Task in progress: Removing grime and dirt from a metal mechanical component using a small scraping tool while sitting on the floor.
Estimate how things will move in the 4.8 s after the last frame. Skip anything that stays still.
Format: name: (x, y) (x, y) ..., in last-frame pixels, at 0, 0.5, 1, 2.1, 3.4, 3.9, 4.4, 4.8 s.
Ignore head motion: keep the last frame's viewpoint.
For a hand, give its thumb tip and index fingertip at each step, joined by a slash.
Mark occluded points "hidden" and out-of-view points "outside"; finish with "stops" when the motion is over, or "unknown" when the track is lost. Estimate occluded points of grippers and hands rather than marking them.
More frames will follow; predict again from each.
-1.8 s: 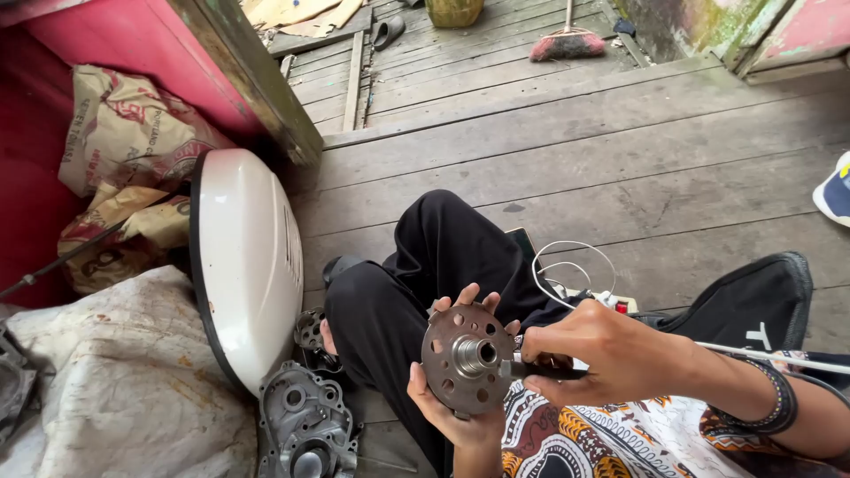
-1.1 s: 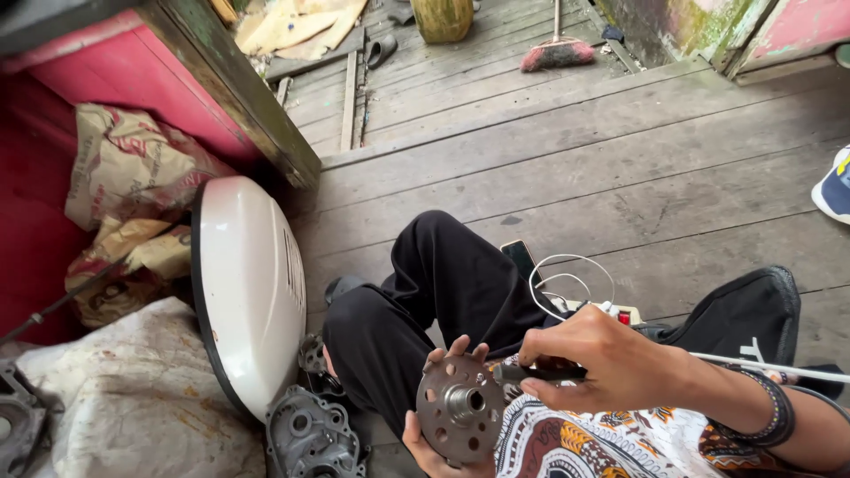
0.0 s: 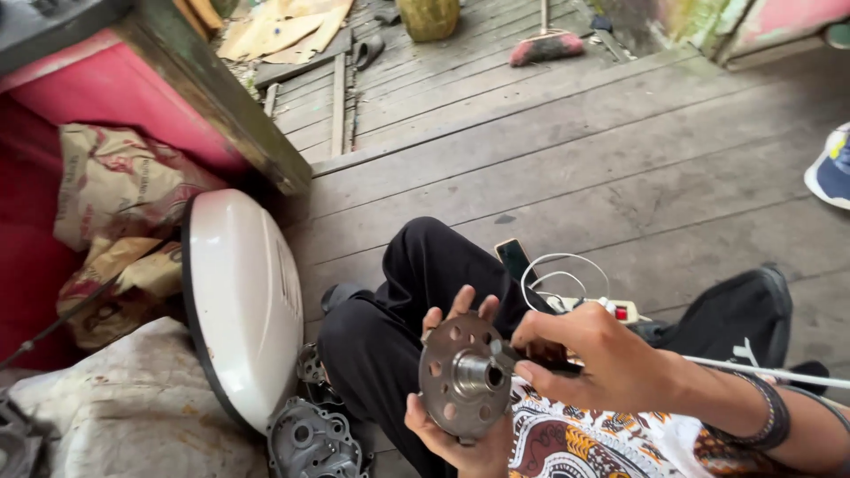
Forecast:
round perforated metal disc with hub: (465, 377) (461, 387) (459, 396) (466, 411) (465, 410) (463, 411) (459, 411) (458, 406)
small black brush-like scraping tool: (547, 362) (564, 381) (577, 408) (566, 407) (571, 413) (572, 415) (569, 426) (566, 422)
left hand: (414, 399)/(440, 313) (412, 421)/(428, 321) (419, 433)/(429, 331) (430, 456)/(439, 348) (429, 460)/(438, 345) (435, 458)/(444, 344) (427, 453)/(442, 344) (426, 448)/(441, 341)
right hand: (528, 373)/(527, 356) (531, 374)/(536, 360) (536, 410)/(543, 394) (545, 417)/(552, 398) (539, 417)/(545, 403) (542, 420)/(541, 403) (539, 432)/(541, 416) (532, 428)/(540, 411)

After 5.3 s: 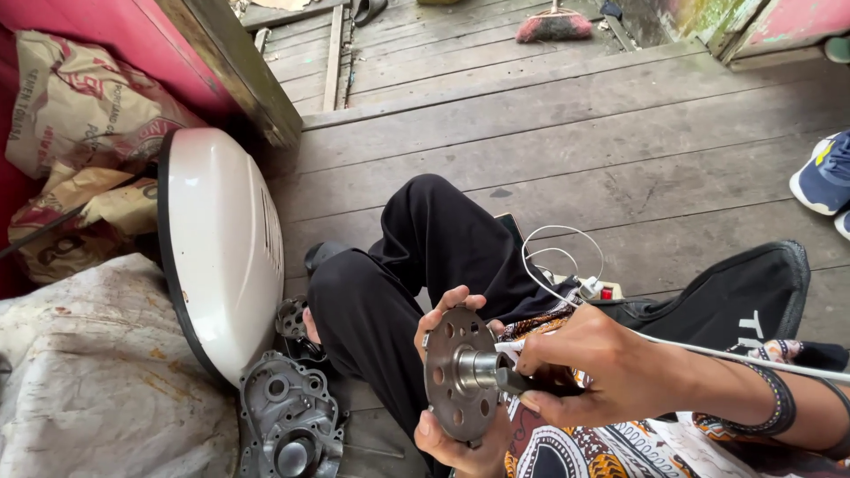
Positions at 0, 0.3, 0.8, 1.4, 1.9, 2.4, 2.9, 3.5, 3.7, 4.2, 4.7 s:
round perforated metal disc with hub: (462, 373) (470, 386) (467, 383) (468, 386) (474, 391) (458, 384) (451, 393) (457, 384) (461, 378) (463, 379) (458, 372)
small black brush-like scraping tool: (564, 393) (576, 386) (566, 371) (572, 395) (580, 381) (567, 391) (566, 395) (565, 395) (574, 389) (566, 389) (561, 384)
left hand: (435, 421)/(454, 315) (436, 430)/(456, 323) (428, 426)/(449, 321) (440, 437)/(456, 326) (451, 444)/(456, 331) (424, 435)/(432, 324) (426, 439)/(425, 335) (420, 426)/(426, 330) (436, 418)/(439, 336) (448, 421)/(448, 361) (457, 419)/(456, 372)
right hand: (533, 403)/(540, 382) (542, 384)/(543, 369) (540, 381)/(539, 363) (543, 408)/(543, 390) (553, 379)/(556, 367) (537, 393)/(542, 380) (526, 395)/(538, 380) (534, 394)/(544, 379) (536, 386)/(541, 373) (533, 397)/(538, 383) (525, 398)/(522, 377)

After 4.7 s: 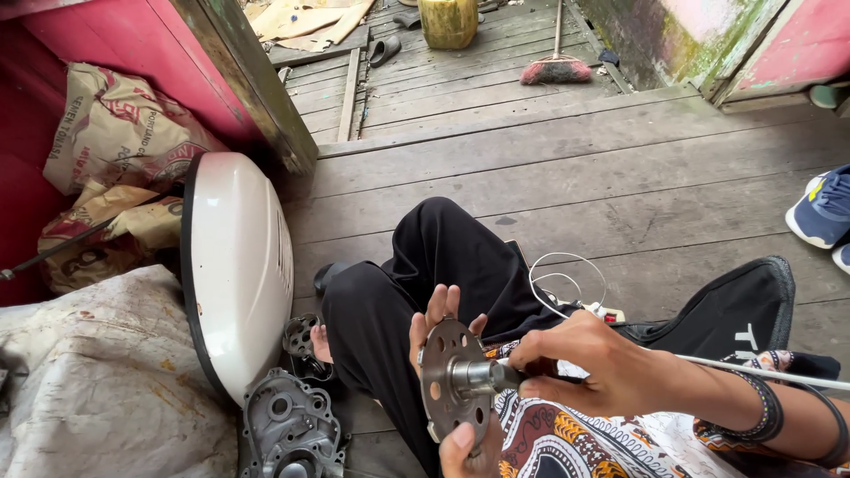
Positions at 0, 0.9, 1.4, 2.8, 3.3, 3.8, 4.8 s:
round perforated metal disc with hub: (458, 381) (469, 364) (464, 362) (467, 363) (468, 377) (465, 364) (471, 361)
small black brush-like scraping tool: (558, 381) (560, 354) (551, 322) (550, 368) (546, 355) (547, 326) (552, 310)
left hand: (458, 428)/(457, 381) (438, 394)/(440, 306) (446, 397)/(437, 294) (436, 384)/(430, 309) (453, 415)/(429, 310) (417, 372)/(436, 289) (436, 389)/(453, 353)
right hand: (524, 395)/(521, 375) (537, 378)/(524, 358) (527, 400)/(524, 361) (515, 359)/(495, 317) (516, 369)/(501, 330) (529, 348)/(538, 319) (519, 371)/(521, 362)

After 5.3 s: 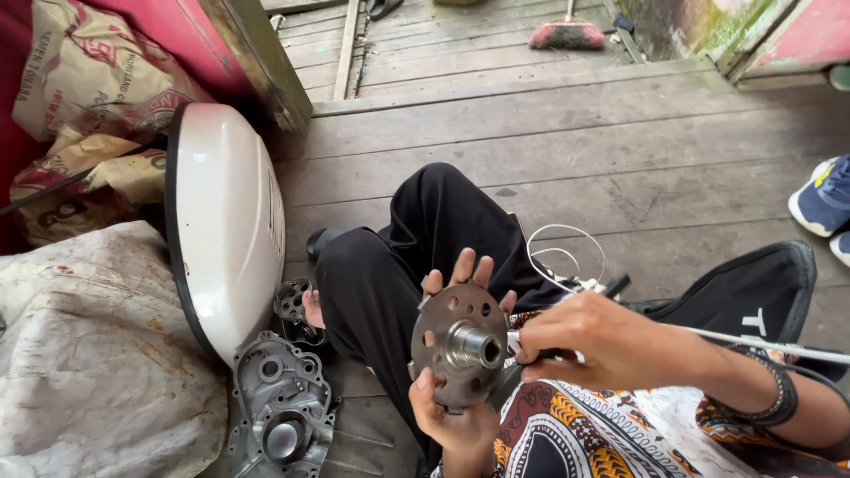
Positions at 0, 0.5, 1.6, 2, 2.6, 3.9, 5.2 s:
round perforated metal disc with hub: (461, 345) (466, 349) (471, 352) (460, 362) (462, 375) (486, 383) (496, 379)
small black brush-like scraping tool: (558, 340) (563, 341) (563, 313) (547, 355) (551, 350) (556, 334) (563, 313)
left hand: (425, 377)/(440, 342) (429, 365)/(445, 275) (430, 370)/(444, 285) (456, 417)/(420, 323) (460, 436)/(422, 341) (485, 450)/(472, 333) (489, 432)/(491, 318)
right hand: (533, 380)/(544, 363) (528, 379)/(541, 365) (536, 356)/(547, 339) (523, 371)/(540, 355) (530, 370)/(554, 358) (539, 361)/(544, 343) (540, 359)/(544, 341)

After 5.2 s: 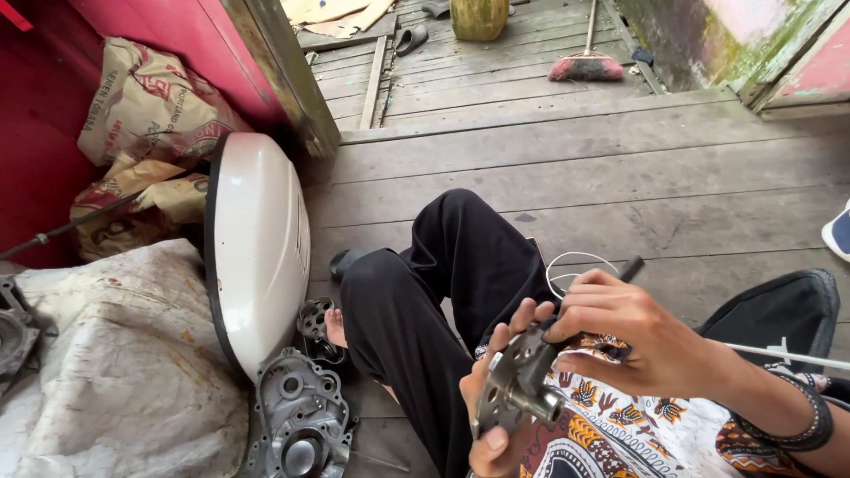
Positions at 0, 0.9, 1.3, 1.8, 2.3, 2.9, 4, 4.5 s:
round perforated metal disc with hub: (511, 384) (534, 377) (536, 386) (538, 378) (525, 388) (523, 380) (527, 364) (522, 365)
small black brush-like scraping tool: (579, 323) (581, 332) (589, 325) (584, 326) (566, 342) (572, 340) (592, 309) (583, 302)
left hand: (504, 435)/(508, 325) (512, 422)/(553, 315) (527, 422)/(559, 313) (513, 394)/(561, 307) (505, 393)/(541, 339) (500, 387)/(553, 317) (513, 384)/(545, 306) (503, 388)/(538, 306)
right hand: (556, 367)/(560, 350) (549, 408)/(560, 376) (556, 396)/(568, 369) (548, 400)/(565, 372) (540, 410)/(556, 381) (535, 412)/(532, 386) (542, 371)/(556, 348) (541, 369)/(559, 340)

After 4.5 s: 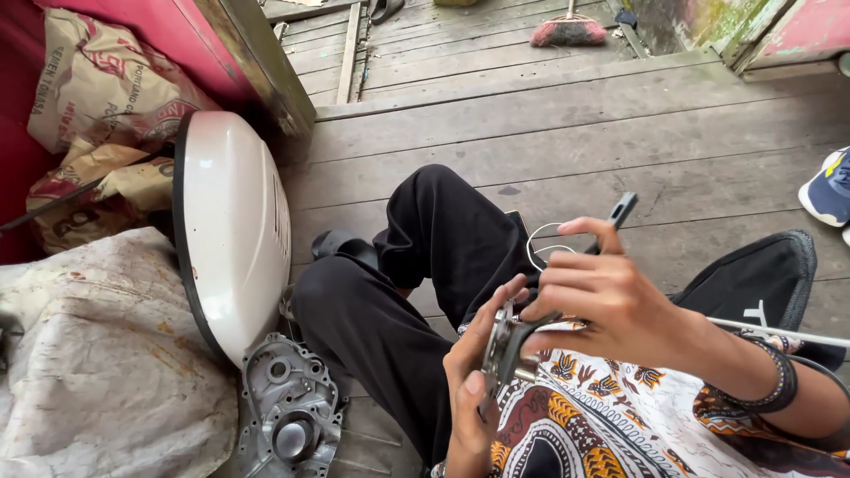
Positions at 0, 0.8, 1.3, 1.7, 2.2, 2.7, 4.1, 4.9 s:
round perforated metal disc with hub: (499, 349) (496, 360) (507, 355) (513, 366) (510, 372) (460, 331) (470, 338) (465, 339)
small black brush-like scraping tool: (560, 281) (559, 290) (572, 310) (568, 302) (562, 311) (554, 291) (548, 350) (547, 376)
left hand: (479, 375)/(516, 288) (502, 405)/(497, 293) (493, 391)/(525, 286) (528, 401)/(538, 305) (523, 400)/(537, 307) (395, 347)/(420, 273) (491, 363)/(429, 380) (430, 379)/(441, 297)
right hand: (520, 351)/(538, 322) (526, 333)/(547, 305) (537, 356)/(568, 326) (547, 348)/(566, 309) (545, 371)/(564, 326) (542, 326)/(542, 302) (511, 365)/(532, 373) (515, 393)/(545, 400)

